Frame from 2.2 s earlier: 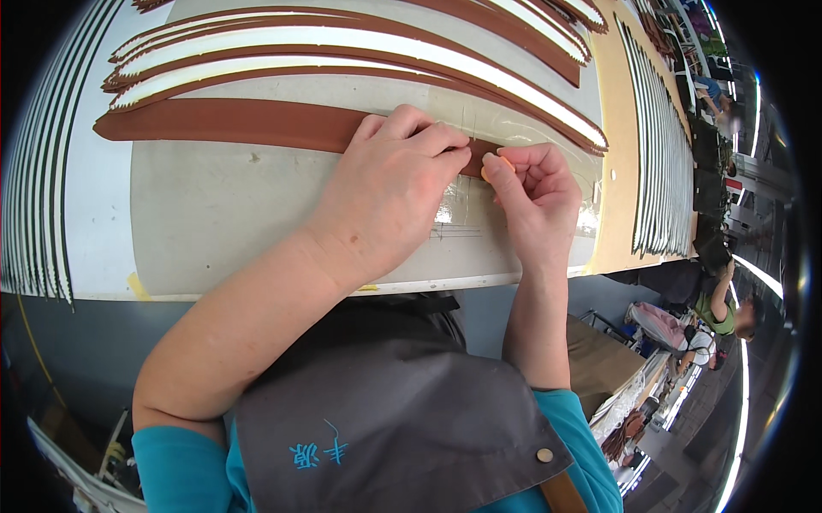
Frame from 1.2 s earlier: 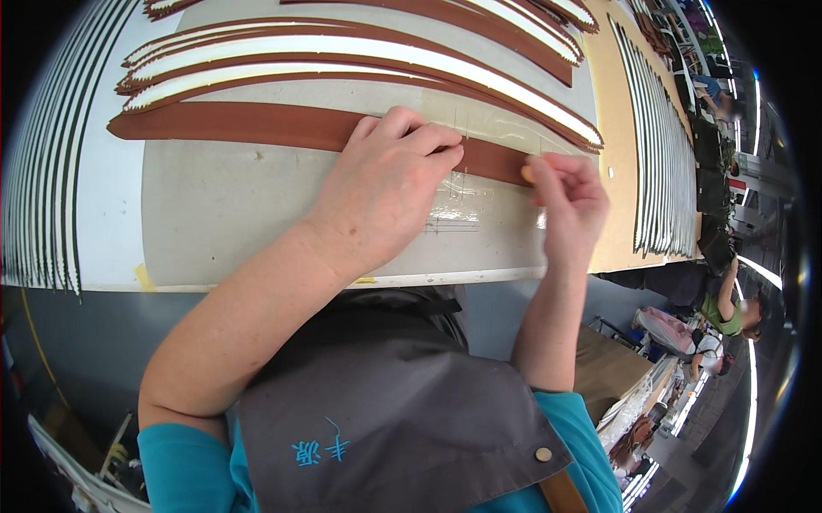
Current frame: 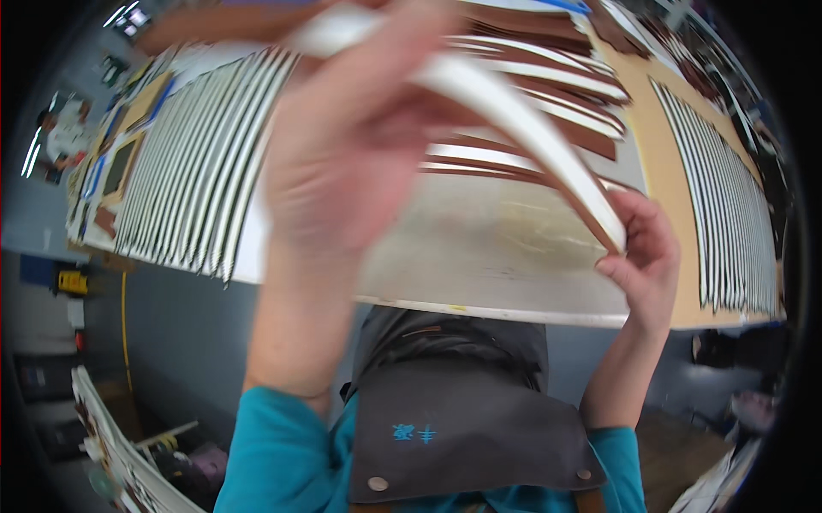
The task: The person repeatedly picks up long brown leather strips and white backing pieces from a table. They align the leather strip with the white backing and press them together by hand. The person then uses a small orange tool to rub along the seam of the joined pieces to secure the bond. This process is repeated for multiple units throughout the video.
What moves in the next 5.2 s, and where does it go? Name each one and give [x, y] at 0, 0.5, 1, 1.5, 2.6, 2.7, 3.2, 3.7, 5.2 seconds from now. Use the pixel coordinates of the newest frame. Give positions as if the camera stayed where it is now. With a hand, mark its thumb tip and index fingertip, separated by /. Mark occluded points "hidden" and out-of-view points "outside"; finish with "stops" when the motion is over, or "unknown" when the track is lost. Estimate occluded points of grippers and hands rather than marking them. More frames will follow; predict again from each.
brown leather strip with white backing: [443, 71] [483, 237] [518, 235] [529, 228] [518, 231] [520, 230] [514, 232] [504, 226] [463, 215]
left hand: [420, 40]/outside [401, 266]/[411, 267] [528, 266]/[547, 233] [534, 247]/[555, 230] [546, 245]/[572, 237] [544, 243]/[571, 236] [547, 247]/[577, 239] [553, 244]/[581, 240] [534, 241]/[545, 228]
right hand: [577, 270]/[597, 194] [578, 265]/[590, 236] [607, 270]/[627, 246] [612, 269]/[633, 244] [612, 274]/[628, 247] [616, 272]/[633, 243] [628, 250]/[642, 233] [597, 239]/[599, 234] [592, 273]/[579, 237]

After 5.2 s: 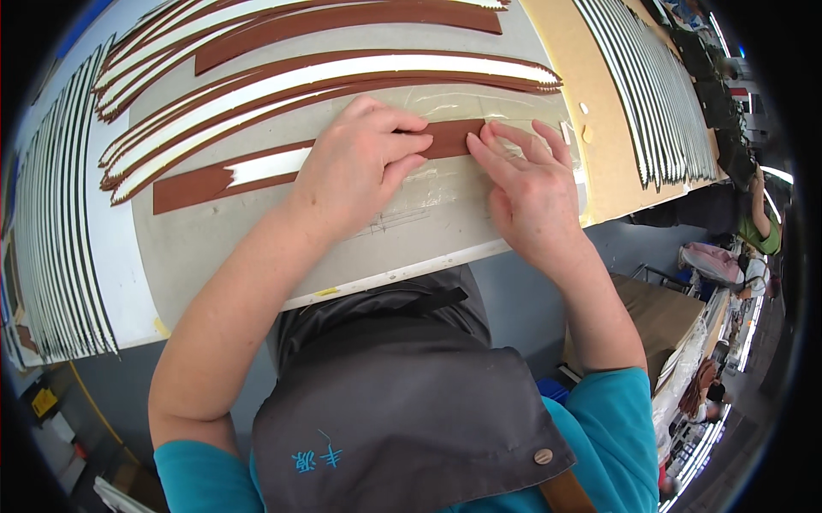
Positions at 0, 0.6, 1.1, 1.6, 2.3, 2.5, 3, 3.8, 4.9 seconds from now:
brown leather strip with white backing: [308, 159] [333, 161] [326, 160] [308, 160] [306, 161] [315, 163] [322, 173] [332, 170] [306, 180]
left hand: [413, 161]/[424, 140] [400, 168]/[417, 146] [393, 165]/[407, 144] [391, 176]/[406, 146] [405, 161]/[402, 136] [402, 151]/[405, 132] [377, 180]/[391, 146] [367, 180]/[394, 145] [356, 201]/[384, 155]
right hand: [504, 180]/[475, 140] [468, 192]/[467, 140] [464, 194]/[464, 138] [425, 203]/[422, 135] [480, 155]/[472, 115] [474, 148]/[473, 121] [472, 184]/[477, 146] [471, 181]/[476, 141] [486, 185]/[480, 136]

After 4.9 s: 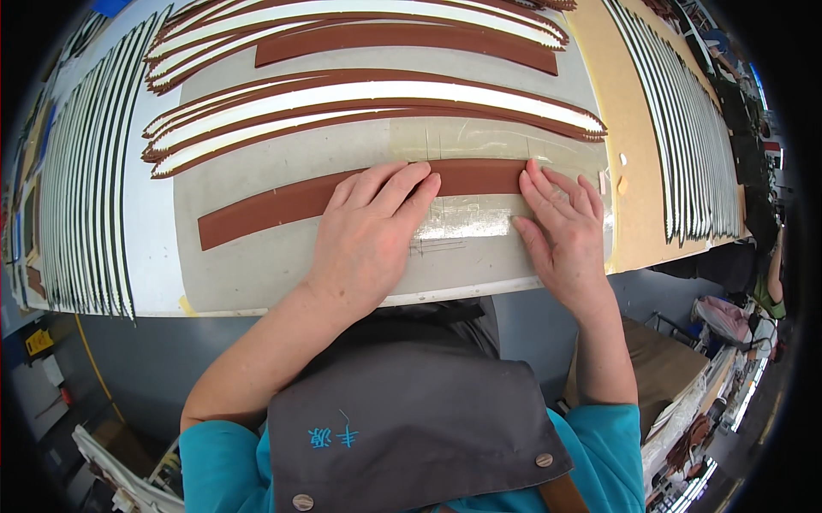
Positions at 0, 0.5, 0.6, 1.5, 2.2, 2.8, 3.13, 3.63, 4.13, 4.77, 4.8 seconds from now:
brown leather strip with white backing: [353, 189] [352, 185] [359, 183] [372, 177] [366, 178] [346, 187] stops
small orange tool: [622, 185] [622, 185] [622, 185] [622, 185] [623, 182] [445, 159] [449, 155] [448, 156] [463, 188] [471, 193] [489, 187]
left hand: [398, 218]/[432, 179] [388, 207]/[429, 174] [388, 207]/[429, 173] [384, 206]/[410, 174] [380, 207]/[408, 175] [408, 209]/[431, 175] [414, 210]/[435, 175] stops
right hand: [522, 221]/[524, 174] [521, 221]/[523, 176] [521, 221]/[525, 176] [628, 199]/[636, 190] [612, 184]/[619, 181] [450, 155]/[452, 144] [454, 143]/[461, 137] [457, 144]/[462, 140] [469, 180]/[477, 172] [475, 183]/[483, 175] [496, 177]/[504, 169]

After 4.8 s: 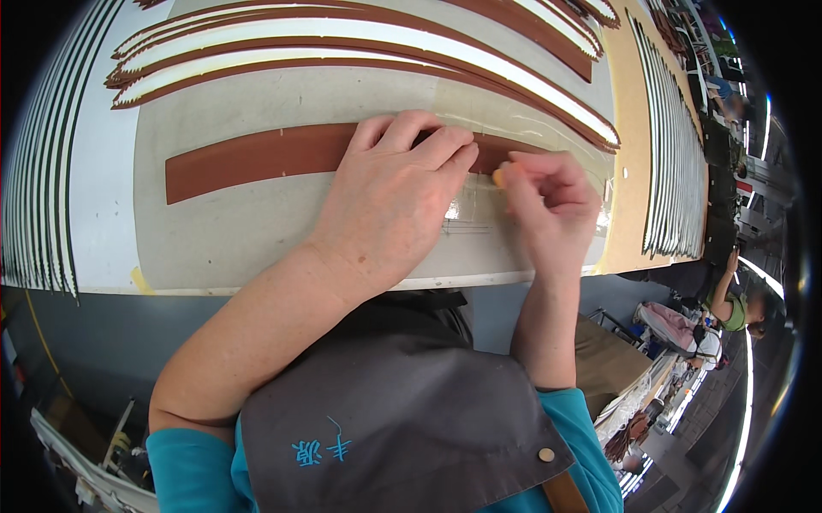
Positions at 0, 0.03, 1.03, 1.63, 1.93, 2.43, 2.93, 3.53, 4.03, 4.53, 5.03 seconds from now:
brown leather strip with white backing: [349, 146] [349, 146] [389, 80] outside stops
brown leather strip with white backing: [383, 31] [383, 31] [383, 31] [395, 65] [398, 66] [369, 144] [367, 142] [377, 141] [376, 144] [379, 147] [370, 142]
small orange tool: [500, 177] [516, 174] hidden hidden hidden [618, 210] stops
left hand: [444, 181]/[468, 153] [444, 181]/[469, 153] [236, 69]/[240, 60] [320, 58]/[329, 23] [319, 49]/[314, 20] [236, 140]/[244, 113] [414, 211]/[449, 166] [439, 204]/[465, 160] [485, 175]/[503, 164] [503, 183]/[532, 171] [510, 185]/[536, 173]
right hand: [503, 167]/[512, 161] [524, 166]/[533, 159] [574, 133]/[583, 128] [566, 137]/[578, 105] [572, 135]/[593, 111] [545, 203]/[570, 175] [550, 219]/[580, 188] [558, 212]/[585, 181] [563, 209]/[586, 181] [562, 207]/[585, 180] [575, 188]/[598, 171]

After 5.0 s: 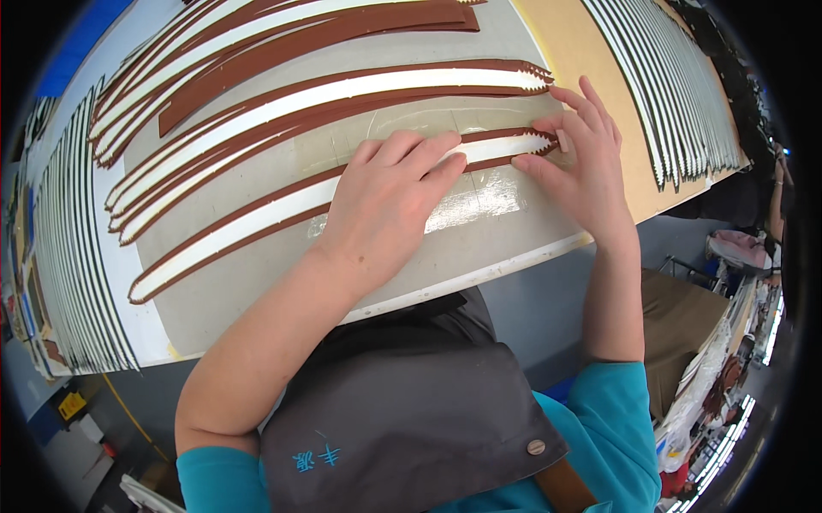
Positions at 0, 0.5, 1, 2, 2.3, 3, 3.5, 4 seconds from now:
brown leather strip with white backing: [334, 189] [331, 186] [300, 196] [267, 210] [270, 212] [259, 219] [270, 202] [282, 199]
left hand: [427, 189]/[453, 163] [429, 177]/[462, 159] [451, 167]/[449, 121] [379, 182]/[392, 163] [371, 196]/[396, 168] [360, 212]/[366, 176] [377, 174]/[373, 162] [359, 199]/[374, 177]
right hand: [528, 152]/[545, 122] [487, 150]/[489, 138] [480, 160]/[472, 141] [486, 190]/[451, 155] [453, 195]/[424, 158] [462, 186]/[449, 148] [462, 153]/[458, 131] [459, 205]/[458, 164]

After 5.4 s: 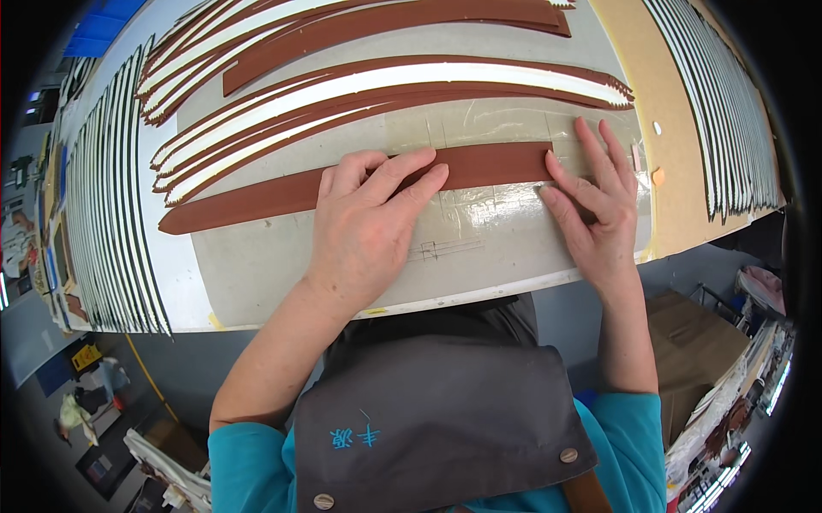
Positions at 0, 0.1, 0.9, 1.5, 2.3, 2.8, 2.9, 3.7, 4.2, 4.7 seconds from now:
brown leather strip with white backing: [353, 183] [354, 183] [371, 176] [342, 180] [340, 176] [341, 176] [342, 177] [337, 176] [342, 171] [365, 174]
small orange tool: [658, 177] [658, 177] [658, 179] [657, 191] [467, 143] [480, 144] [477, 167] [467, 186] hidden hidden
left hand: [406, 205]/[438, 171] [406, 205]/[437, 172] [416, 203]/[435, 171] [429, 206]/[447, 170] [438, 204]/[448, 175] [438, 205]/[450, 173] [437, 205]/[448, 172] [438, 204]/[448, 177] [446, 192]/[448, 167] [506, 177]/[490, 128]
right hand: [546, 193]/[546, 159] [545, 193]/[546, 160] [652, 163]/[654, 148] [653, 169]/[662, 170] [467, 124]/[480, 122] [477, 123]/[493, 122] [479, 142]/[494, 142] [471, 166]/[485, 172] [657, 127]/[658, 124] [650, 157]/[638, 137]

